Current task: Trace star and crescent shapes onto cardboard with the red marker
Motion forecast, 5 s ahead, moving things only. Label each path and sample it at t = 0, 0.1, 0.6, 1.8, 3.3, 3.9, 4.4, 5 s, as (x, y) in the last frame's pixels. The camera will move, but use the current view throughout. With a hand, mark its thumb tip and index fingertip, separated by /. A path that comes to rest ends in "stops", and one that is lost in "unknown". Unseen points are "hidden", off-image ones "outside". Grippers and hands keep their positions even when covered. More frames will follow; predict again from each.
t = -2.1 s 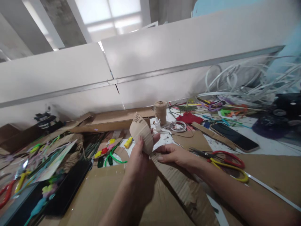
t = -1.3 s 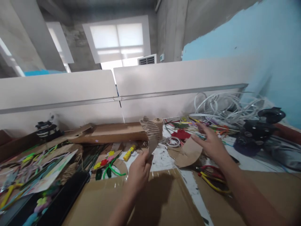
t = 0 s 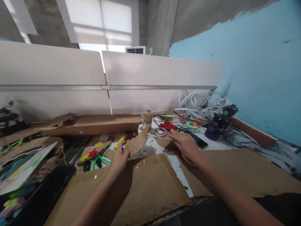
curved cardboard piece: (137, 143) (140, 139) hidden (149, 144) (142, 148) (141, 152) (144, 153) (140, 158)
long cardboard strip: (170, 143) (174, 143) (179, 168) (191, 141) stops
left hand: (129, 150)/(127, 143) (133, 148)/(132, 141) (149, 139)/(154, 144) (140, 149)/(137, 147) (133, 156)/(135, 151) (132, 158)/(132, 155) (129, 168)/(134, 146) (135, 154)/(138, 151)
right hand: (174, 141)/(168, 139) (177, 133)/(172, 131) (162, 144)/(159, 144) (196, 136)/(196, 136) (153, 142)/(152, 142) (153, 145)/(152, 144) (157, 144)/(160, 143) (150, 153)/(142, 153)

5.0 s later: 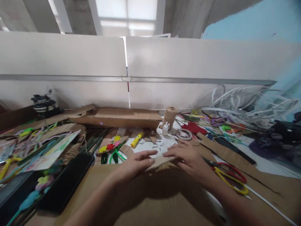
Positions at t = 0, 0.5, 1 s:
curved cardboard piece: (161, 163) (164, 180) (162, 187)
left hand: (157, 160)/(159, 155) (150, 185)/(158, 174) (143, 201)/(161, 187)
right hand: (172, 159)/(163, 157) (170, 179)/(160, 167) (178, 208)/(163, 180)

